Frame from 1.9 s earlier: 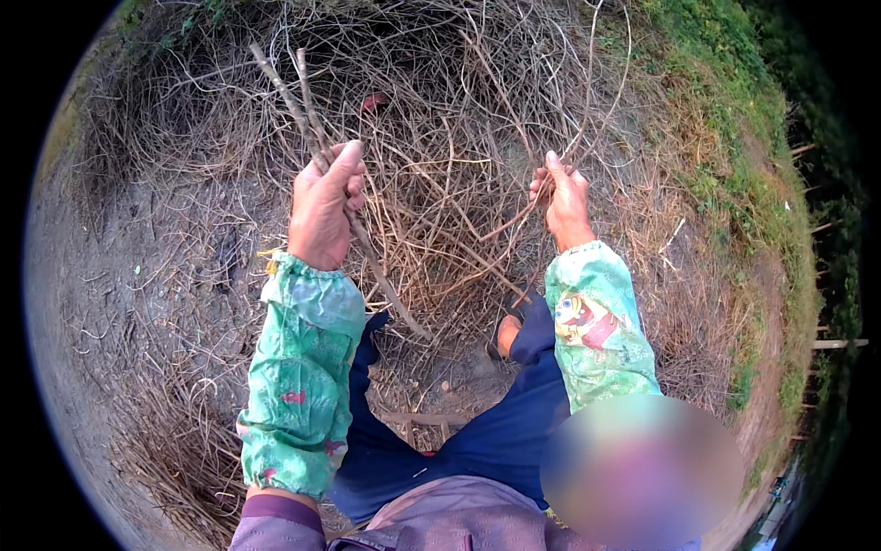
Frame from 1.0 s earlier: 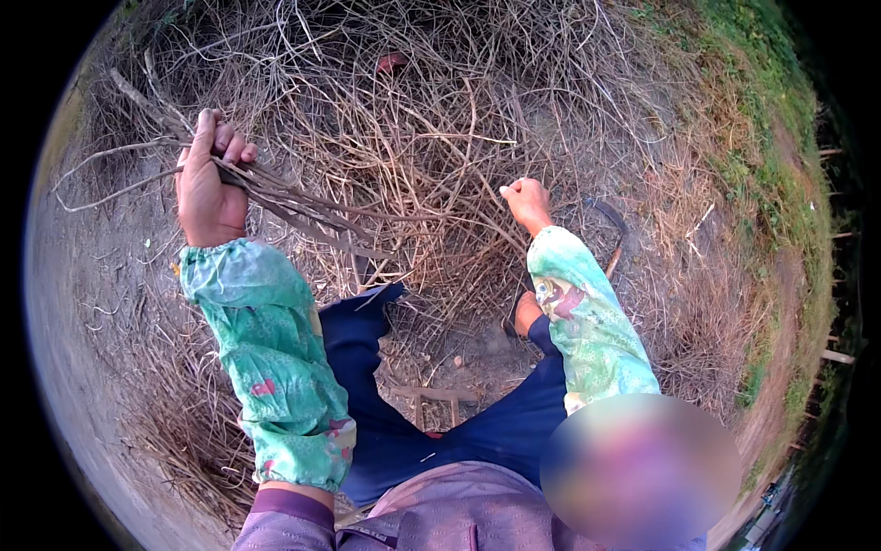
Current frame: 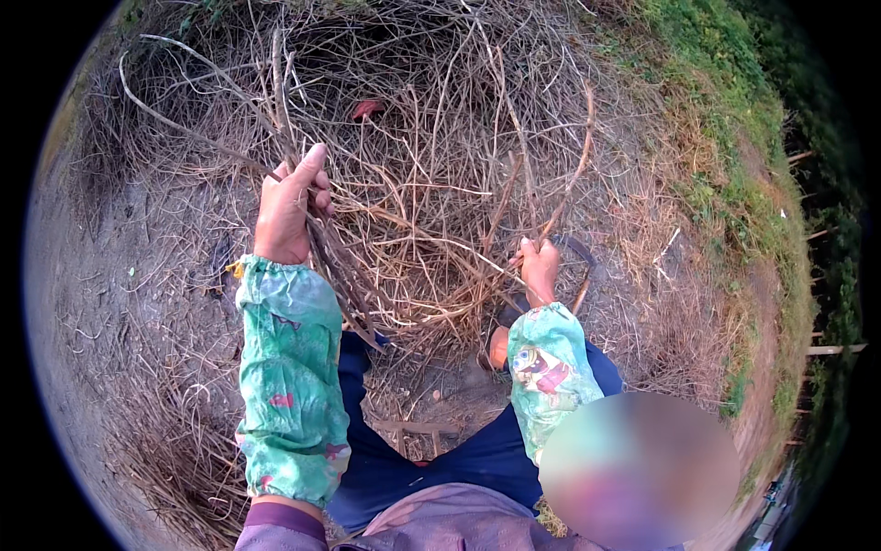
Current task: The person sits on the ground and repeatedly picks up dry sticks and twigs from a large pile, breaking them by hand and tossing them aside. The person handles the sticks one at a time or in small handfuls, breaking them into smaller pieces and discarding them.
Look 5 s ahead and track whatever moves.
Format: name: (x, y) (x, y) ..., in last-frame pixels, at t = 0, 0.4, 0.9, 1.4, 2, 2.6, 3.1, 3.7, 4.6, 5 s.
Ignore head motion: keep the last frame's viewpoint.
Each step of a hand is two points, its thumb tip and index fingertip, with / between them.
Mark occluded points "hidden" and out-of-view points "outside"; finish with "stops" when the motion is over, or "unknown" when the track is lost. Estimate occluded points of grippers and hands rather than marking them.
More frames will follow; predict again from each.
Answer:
bundle of dry twigs: (306, 207) (390, 189) (465, 205) (288, 180) (289, 199) (250, 230) (306, 248) (374, 259) (269, 237) (255, 240)
long brown sticks: (564, 200) (624, 145) (564, 144) (606, 175) hidden hidden hidden hidden hidden hidden
left hand: (315, 146)/(319, 160) (425, 194)/(411, 189) (489, 239)/(476, 198) (273, 131)/(299, 113) (267, 154)/(290, 136) (221, 176)/(245, 158) (269, 169)/(318, 168) (375, 181)/(418, 187) (238, 159)/(262, 159) (225, 165)/(246, 163)
right hand: (528, 235)/(530, 243) (582, 198)/(570, 211) (544, 161)/(515, 160) (582, 204)/(563, 204) (413, 288)/(402, 305) (435, 260)/(442, 246) (539, 189)/(532, 161) (422, 260)/(414, 262) (419, 302)/(433, 319) (433, 285)/(445, 297)

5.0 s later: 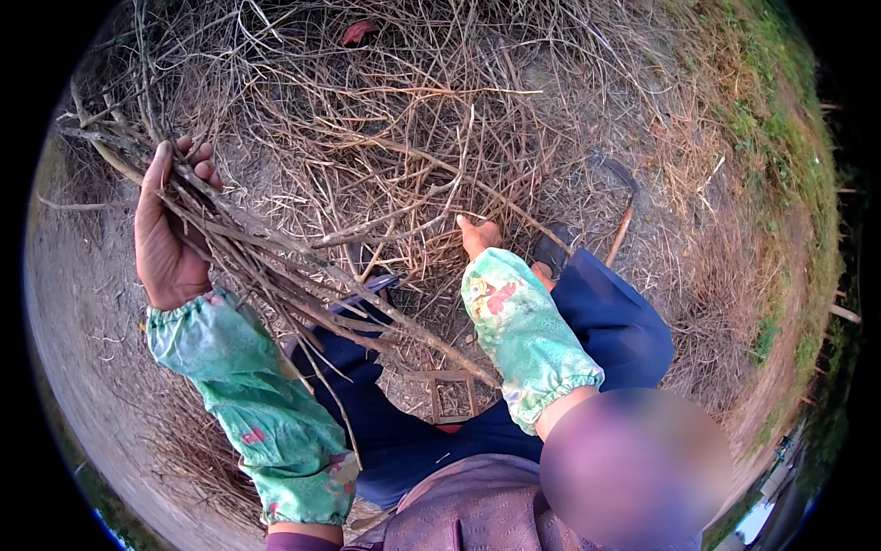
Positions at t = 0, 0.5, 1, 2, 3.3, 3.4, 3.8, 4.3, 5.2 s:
bundle of dry twigs: (220, 223) (203, 235) (199, 268) (412, 149) (73, 401) hidden (140, 520) (258, 332) (267, 338)
handful of thin twigs: hidden (512, 215) (678, 206) (715, 27) hidden hidden hidden hidden hidden
left hand: (163, 148)/(191, 134) (159, 149)/(183, 137) (176, 136)/(192, 129) (483, 115)/(468, 83) (76, 225)/(92, 186) (60, 300)/(65, 268) (106, 387)/(111, 376) (300, 327)/(290, 339) (288, 319)/(279, 343)
right hand: (465, 218)/(479, 230) (505, 217)/(503, 213) (629, 233)/(643, 219) (679, 184)/(702, 159) (631, 175)/(626, 167) (630, 174)/(626, 165) (604, 204)/(601, 194) (595, 231)/(594, 224) (554, 240)/(552, 228)

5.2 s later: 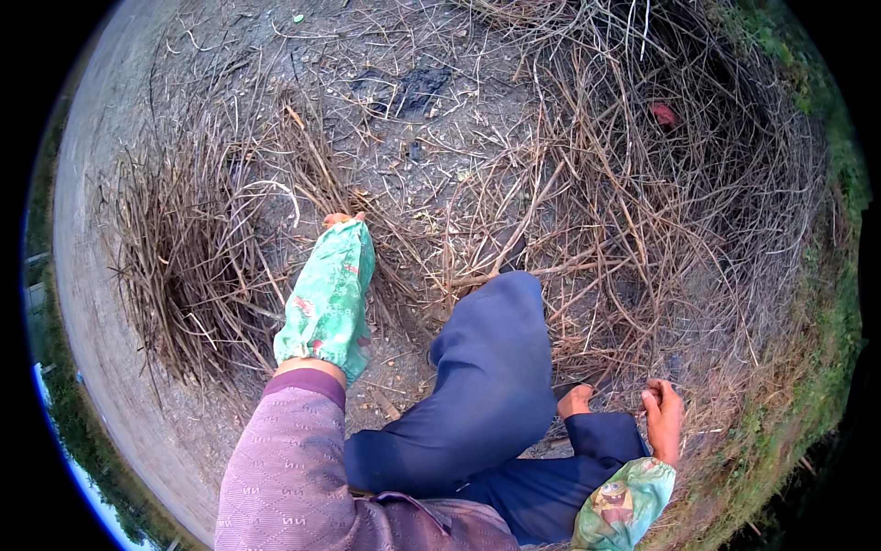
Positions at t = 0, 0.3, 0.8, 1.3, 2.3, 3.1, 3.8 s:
bundle of dry twigs: (344, 214) (354, 222) (503, 315) stops
bunch of sticks with a thick pale stick: hidden hidden hidden hidden (763, 445) (731, 213) (747, 370)
left hand: (367, 212)/(333, 219) (362, 230)/(333, 219) (448, 184)/(438, 155) (742, 229)/(745, 243) (719, 404)/(729, 380) (756, 193)/(756, 177) (747, 384)/(748, 375)
right hand: (649, 399)/(653, 391) (647, 402)/(651, 394) (638, 351)/(643, 353) (635, 334)/(645, 329) (794, 461)/(791, 453) (610, 309)/(611, 313) (784, 414)/(786, 399)

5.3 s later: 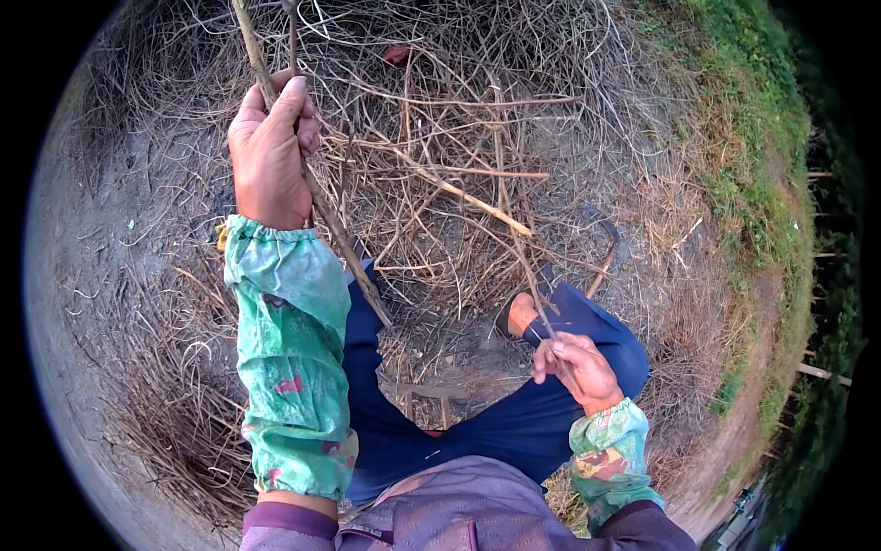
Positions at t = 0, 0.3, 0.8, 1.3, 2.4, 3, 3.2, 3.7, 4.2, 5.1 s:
bunch of sticks with a thick pale stick: (296, 152) (373, 167) (470, 229) (355, 202) (438, 174) (399, 107) (368, 93) (300, 141) (491, 182) (172, 298)
forked brown stick: (475, 202) (475, 202) (475, 202) (540, 261) (608, 173) (531, 222) (521, 218) (648, 254) (525, 167) hidden
left hand: (296, 81)/(298, 73) (377, 91)/(372, 97) (515, 150)/(509, 140) (365, 94)/(374, 89) (452, 128)/(449, 133) (375, 66)/(386, 73) (366, 60)/(383, 69) (300, 85)/(315, 97) (529, 210)/(512, 195) (171, 271)/(156, 263)
right hand: (558, 344)/(551, 357) (638, 415)/(631, 422) (641, 360)/(649, 348) (565, 268)/(579, 268) (635, 293)/(645, 300) (536, 317)/(531, 328) (542, 289)/(531, 305) (627, 254)/(613, 258) (511, 266)/(516, 269) (565, 292)/(563, 289)

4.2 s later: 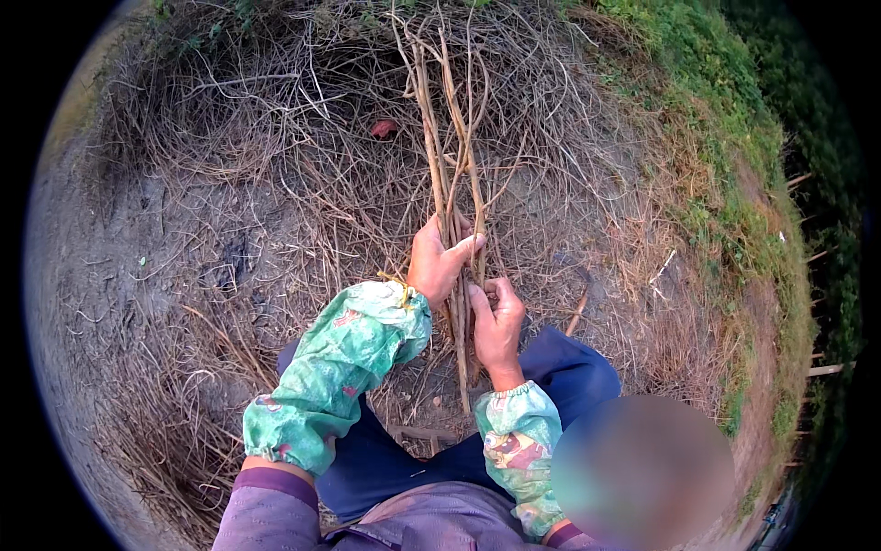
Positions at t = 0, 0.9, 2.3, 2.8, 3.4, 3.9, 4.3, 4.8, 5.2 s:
bunch of sticks with a thick pale stick: (452, 220) (197, 305) hidden hidden (235, 339) stops
long forked branch: hidden (407, 254) (399, 261) (407, 241) (506, 277) (645, 316) (720, 290) (573, 253) (563, 295)
left hand: (483, 240)/(470, 230) (196, 286)/(183, 278) (251, 199)/(265, 186) (228, 201)/(243, 188) (408, 253)/(379, 259) (516, 354)/(509, 358) (574, 343)/(575, 334) (537, 260)/(562, 271) (484, 382)/(488, 390)
right hand: (473, 286)/(478, 290) (535, 321)/(533, 319) (363, 306)/(368, 310) (400, 251)/(398, 252) (502, 303)/(505, 310) (647, 368)/(655, 365) (709, 335)/(714, 329) (509, 245)/(504, 259) (508, 275)/(505, 287)

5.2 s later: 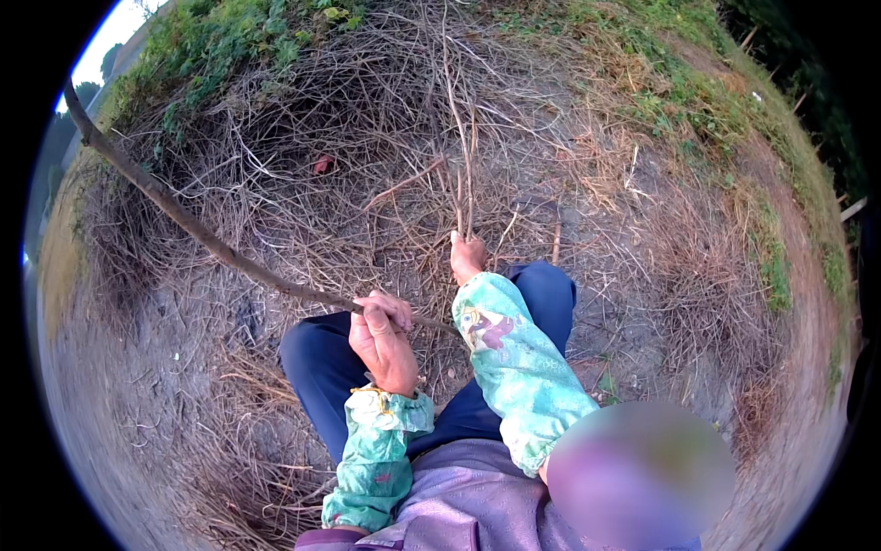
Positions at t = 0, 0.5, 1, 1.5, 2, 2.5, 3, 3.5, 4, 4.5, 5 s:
long forked branch: (465, 220) (489, 208) (402, 161) (405, 157) (375, 175) (376, 171) (378, 178) (383, 187) (424, 182) (445, 182) (411, 183)
left hand: (365, 305)/(386, 316) (273, 400)/(303, 394) (360, 207)/(370, 200) (388, 217)/(383, 212) (339, 221)/(334, 230) (355, 204)/(346, 212) (340, 219)/(332, 224) (316, 245)/(314, 256) (302, 250)/(300, 255) (325, 249)/(321, 251) (334, 232)/(323, 231)
right hand: (451, 232)/(456, 245) (482, 204)/(475, 219) (414, 176)/(401, 206) (411, 161)/(399, 174) (440, 175)/(451, 161) (416, 181)/(431, 187) (484, 153)/(485, 148) (474, 146)/(466, 126) (451, 177)/(461, 170) (479, 177)/(489, 173) (480, 165)/(483, 150)

